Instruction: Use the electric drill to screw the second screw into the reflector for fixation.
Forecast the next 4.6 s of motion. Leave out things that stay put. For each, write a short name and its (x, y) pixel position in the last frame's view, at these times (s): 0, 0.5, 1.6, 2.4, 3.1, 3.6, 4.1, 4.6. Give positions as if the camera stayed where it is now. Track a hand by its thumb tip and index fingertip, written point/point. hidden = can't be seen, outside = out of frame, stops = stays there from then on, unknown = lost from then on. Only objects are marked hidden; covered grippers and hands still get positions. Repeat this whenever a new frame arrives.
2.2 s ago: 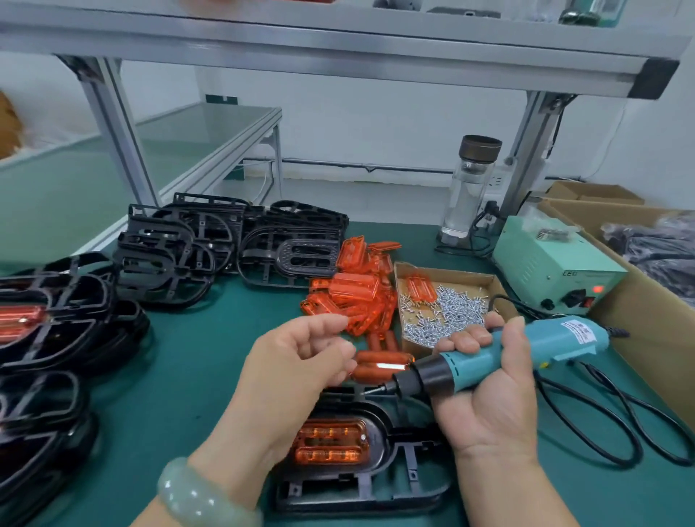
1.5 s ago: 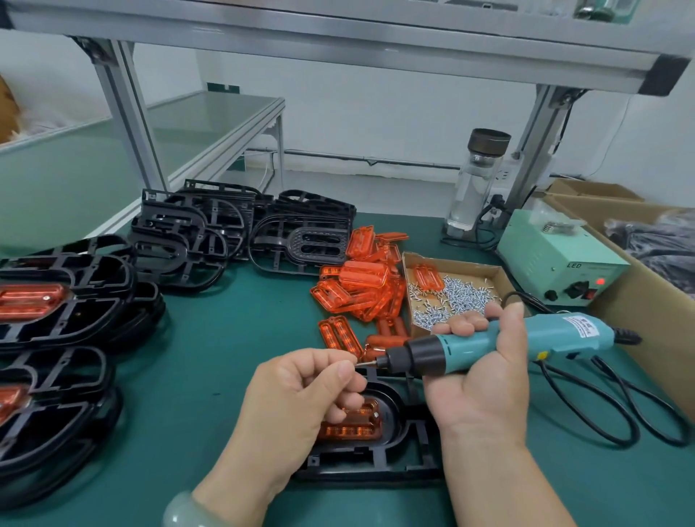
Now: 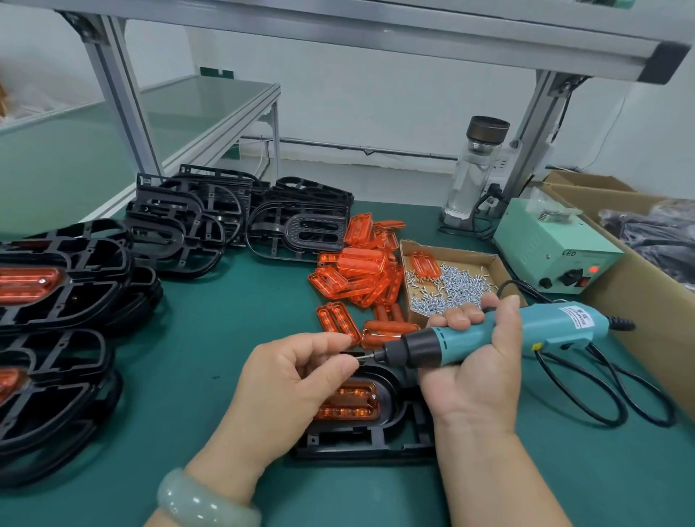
teal electric screwdriver: (497, 335) (512, 335) (472, 288) (449, 274) (427, 248) (413, 246) (411, 249) (397, 245)
small silver screw: (361, 358) (360, 363) (336, 392) (328, 405) (321, 409) stops
left hand: (352, 360)/(356, 348) (323, 404)/(331, 371) (344, 426)/(342, 381) (341, 427)/(342, 384) (342, 425)/(341, 384) (341, 424)/(342, 383) (353, 424)/(354, 382) (355, 425)/(347, 412)
right hand: (507, 293)/(490, 298) (511, 286)/(497, 298) (434, 258)/(437, 277) (400, 259)/(406, 268) (362, 261)/(368, 257) (343, 267)/(352, 256) (345, 277)/(347, 262) (334, 280)/(334, 265)

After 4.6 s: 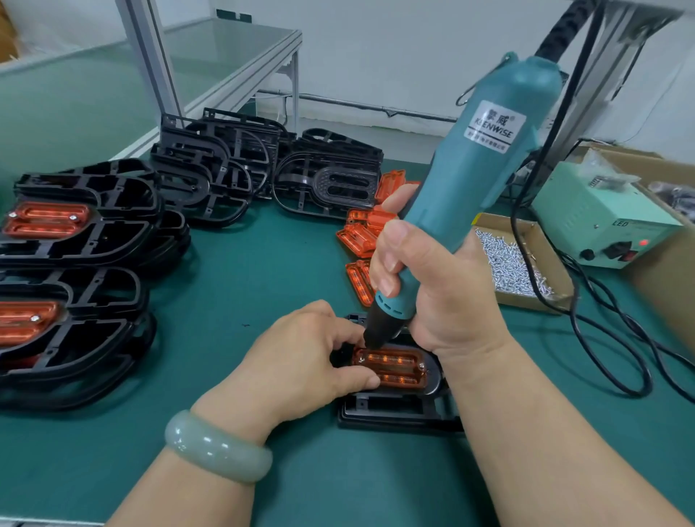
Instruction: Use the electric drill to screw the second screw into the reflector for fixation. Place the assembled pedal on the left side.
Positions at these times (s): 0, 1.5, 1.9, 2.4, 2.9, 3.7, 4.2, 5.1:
teal electric screwdriver: (458, 190) (467, 194) (501, 166) (599, 262) (577, 282) (552, 279) (545, 263) (531, 262)
black pedal with orange reflector: (402, 380) (402, 380) (402, 380) (447, 368) (353, 293) (263, 272) (243, 262) (243, 262)
black plastic pedal base: (327, 185) (327, 185) (327, 185) (327, 185) (327, 185) (327, 185) (327, 185) (353, 182)
left hand: (388, 379)/(383, 365) (385, 378)/(389, 362) (383, 375)/(380, 337) (476, 414)/(463, 302) (368, 331)/(399, 232) (270, 292)/(325, 233) (343, 182)/(333, 143) (357, 181)/(365, 158)
right hand: (382, 227)/(384, 211) (399, 217)/(396, 207) (413, 187)/(418, 178) (612, 219)/(584, 221) (591, 237)/(560, 236) (598, 246)/(541, 240) (583, 240)/(520, 237) (562, 237)/(504, 237)

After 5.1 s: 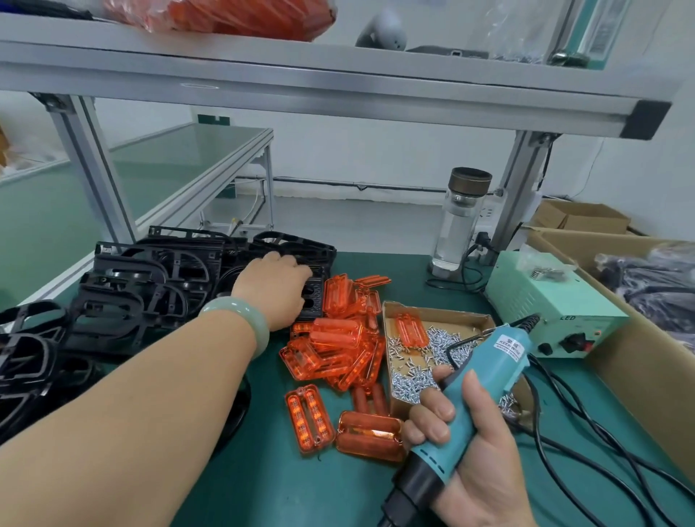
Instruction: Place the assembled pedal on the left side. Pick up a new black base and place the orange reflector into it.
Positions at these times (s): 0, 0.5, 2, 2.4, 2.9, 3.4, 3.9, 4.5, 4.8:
teal electric screwdriver: (465, 411) (463, 411) (486, 423) (506, 429) (533, 432) (523, 436) (520, 438) (513, 436) (513, 434)
black plastic pedal base: (299, 291) (294, 289) (339, 373) (322, 416) outside outside outside outside outside
orange reflector: (371, 437) (371, 437) (371, 437) (371, 437) (371, 437) (371, 437) (371, 437) (381, 426) (372, 413)
left hand: (301, 292)/(309, 266) (299, 299)/(300, 288) (298, 382)/(339, 341) (289, 425)/(300, 385) (273, 481)/outside (276, 486)/(250, 446) (287, 469)/(286, 414) (382, 419)/(368, 419) (378, 396)/(378, 413)
right hand: (485, 394)/(439, 369) (484, 396)/(437, 369) (469, 373)/(431, 367) (501, 384)/(469, 372) (547, 393)/(507, 373) (549, 404)/(503, 378) (550, 407)/(498, 379) (535, 408)/(487, 379) (539, 406)/(486, 377)

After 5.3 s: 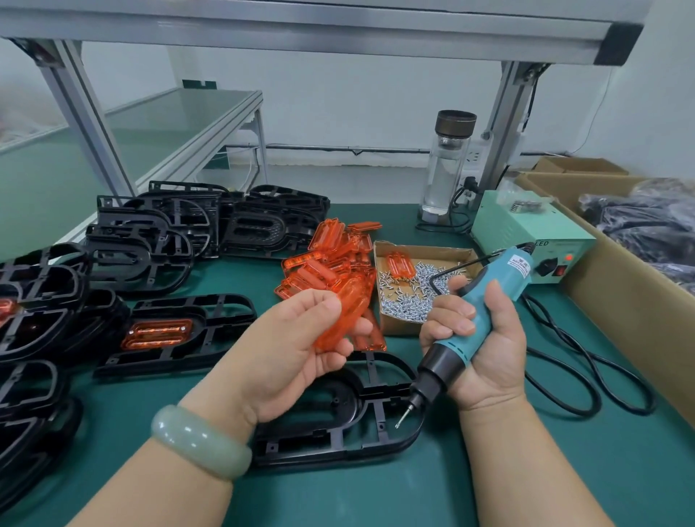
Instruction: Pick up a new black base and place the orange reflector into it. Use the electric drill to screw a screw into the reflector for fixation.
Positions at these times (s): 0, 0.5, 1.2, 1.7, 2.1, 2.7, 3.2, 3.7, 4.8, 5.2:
orange reflector: (343, 313) (342, 324) (296, 354) (309, 401) (305, 411) (312, 403) stops
left hand: (346, 305)/(351, 308) (355, 346)/(359, 286) (309, 373)/(317, 339) (326, 412)/(332, 358) (304, 391)/(305, 397) (302, 392)/(308, 393) (305, 384)/(316, 383) (383, 301)/(396, 280) (413, 258)/(423, 260) (379, 237)/(381, 238)

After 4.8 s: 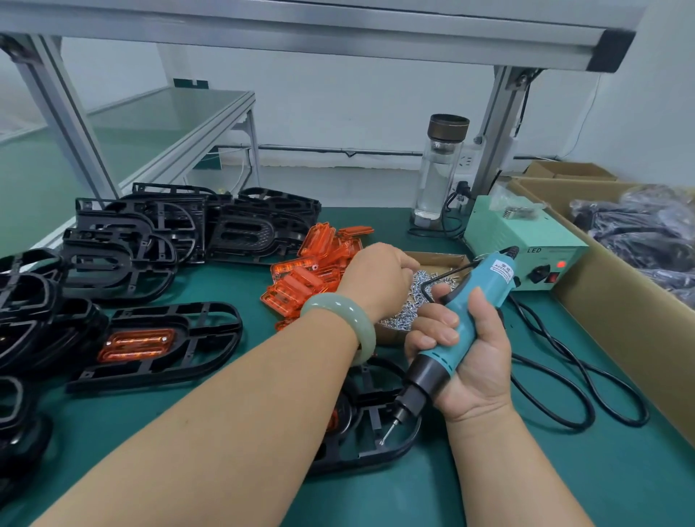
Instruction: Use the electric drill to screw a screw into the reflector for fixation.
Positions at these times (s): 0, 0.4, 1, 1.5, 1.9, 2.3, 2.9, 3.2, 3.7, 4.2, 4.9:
teal electric screwdriver: (458, 328) (463, 326) (488, 319) (458, 328) (463, 327) (462, 326) (461, 327) (460, 328) (465, 331) (484, 325) (480, 289)
small silver screw: hidden hidden hidden (311, 364) (319, 363) (322, 361) (326, 361) (329, 359) (327, 361) (341, 364) (341, 397)
left hand: (404, 265)/(415, 267) (369, 245)/(371, 246) (279, 366)/(284, 340) (277, 358)/(284, 335) (291, 366)/(311, 368) (298, 364)/(316, 368) (311, 355)/(314, 389) (309, 355)/(313, 386) (307, 366)/(314, 372) (295, 387)/(303, 385) (315, 402)/(328, 389)
right hand: (477, 294)/(439, 287) (482, 291)/(449, 285) (469, 278)/(467, 285) (455, 283)/(449, 290) (460, 287)/(453, 290) (458, 287)/(452, 291) (452, 284)/(446, 298) (454, 290)/(449, 291) (459, 292)/(455, 295) (477, 283)/(472, 290) (428, 273)/(434, 278)

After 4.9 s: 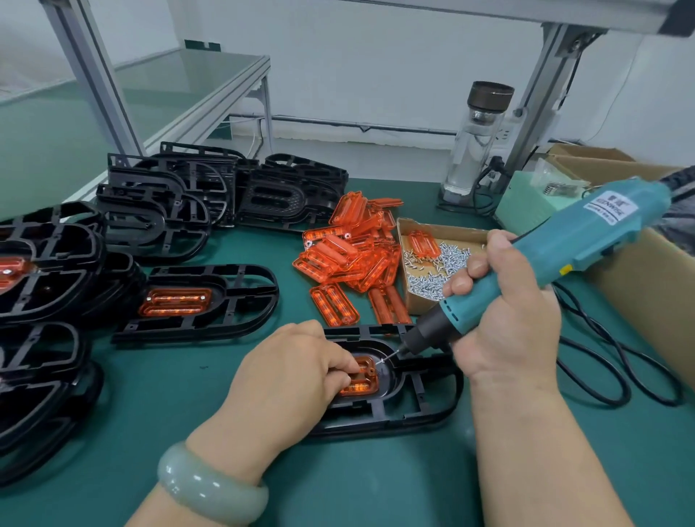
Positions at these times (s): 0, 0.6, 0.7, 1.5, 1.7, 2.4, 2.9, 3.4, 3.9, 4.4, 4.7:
teal electric screwdriver: (543, 256) (520, 248) (515, 242) (458, 207) (451, 207) (460, 210) (452, 212) (470, 213) (508, 247) (526, 285) (527, 287)
left hand: (355, 364)/(368, 353) (354, 363)/(367, 353) (355, 363)/(368, 353) (356, 363)/(369, 349) (356, 364)/(370, 352) (357, 362)/(369, 353) (358, 363)/(370, 354) (357, 362)/(368, 353) (355, 365)/(368, 359) (358, 369)/(372, 361) (357, 346)/(370, 340)
right hand: (486, 239)/(492, 244) (455, 240)/(465, 242) (449, 237)/(461, 240) (387, 234)/(392, 223) (384, 235)/(385, 222) (385, 238)/(400, 240) (383, 240)/(388, 224) (402, 228)/(406, 221) (460, 221)/(465, 228) (511, 251)/(504, 255) (513, 250)/(509, 255)

